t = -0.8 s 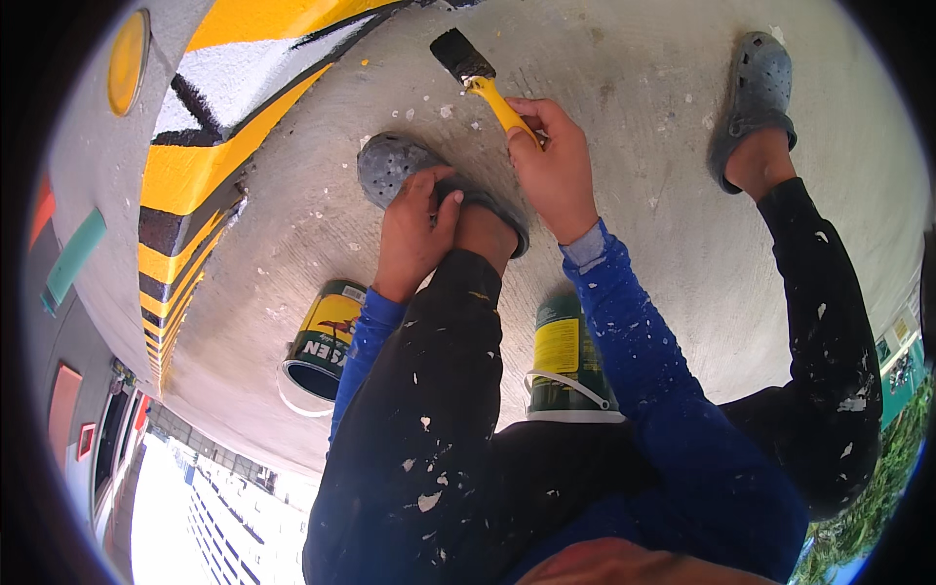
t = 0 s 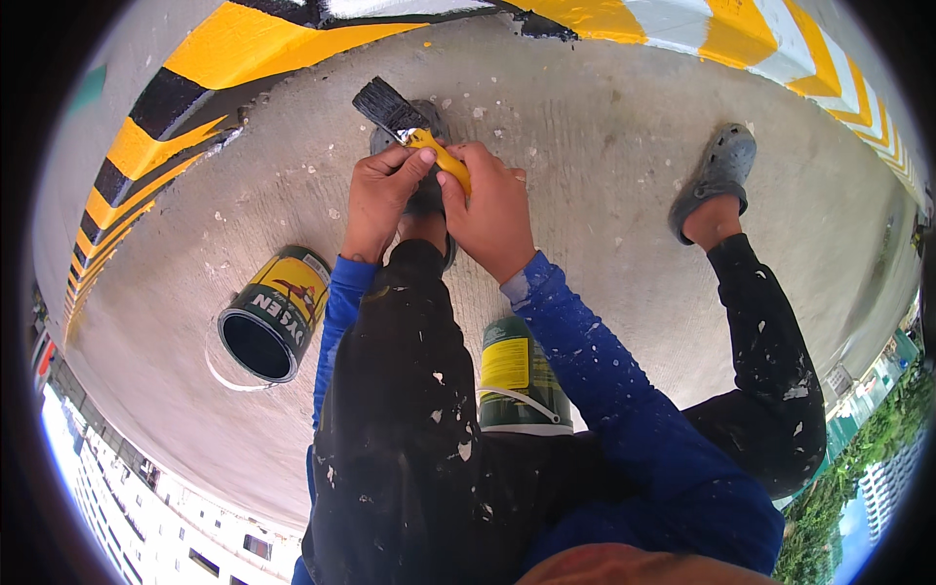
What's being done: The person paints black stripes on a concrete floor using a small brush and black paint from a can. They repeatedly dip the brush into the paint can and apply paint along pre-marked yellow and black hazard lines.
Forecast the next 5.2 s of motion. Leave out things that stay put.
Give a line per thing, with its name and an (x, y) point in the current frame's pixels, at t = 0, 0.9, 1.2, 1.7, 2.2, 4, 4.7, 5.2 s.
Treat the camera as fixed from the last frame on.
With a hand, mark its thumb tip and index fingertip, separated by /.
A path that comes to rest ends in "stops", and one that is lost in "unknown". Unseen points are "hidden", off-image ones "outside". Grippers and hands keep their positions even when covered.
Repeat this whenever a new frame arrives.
yellow-handled paintbrush: (420, 139) (502, 76) (486, 72) (474, 68) (467, 67) (445, 63) (434, 59) (497, 89)
left hand: (430, 154)/(436, 153) (415, 177)/(372, 214) stops
right hand: (448, 173)/(458, 151) (488, 113)/(504, 91) (474, 111)/(490, 86) (462, 107)/(476, 85) (454, 108)/(471, 83) (436, 106)/(452, 76) (425, 108)/(444, 79) (483, 122)/(500, 99)

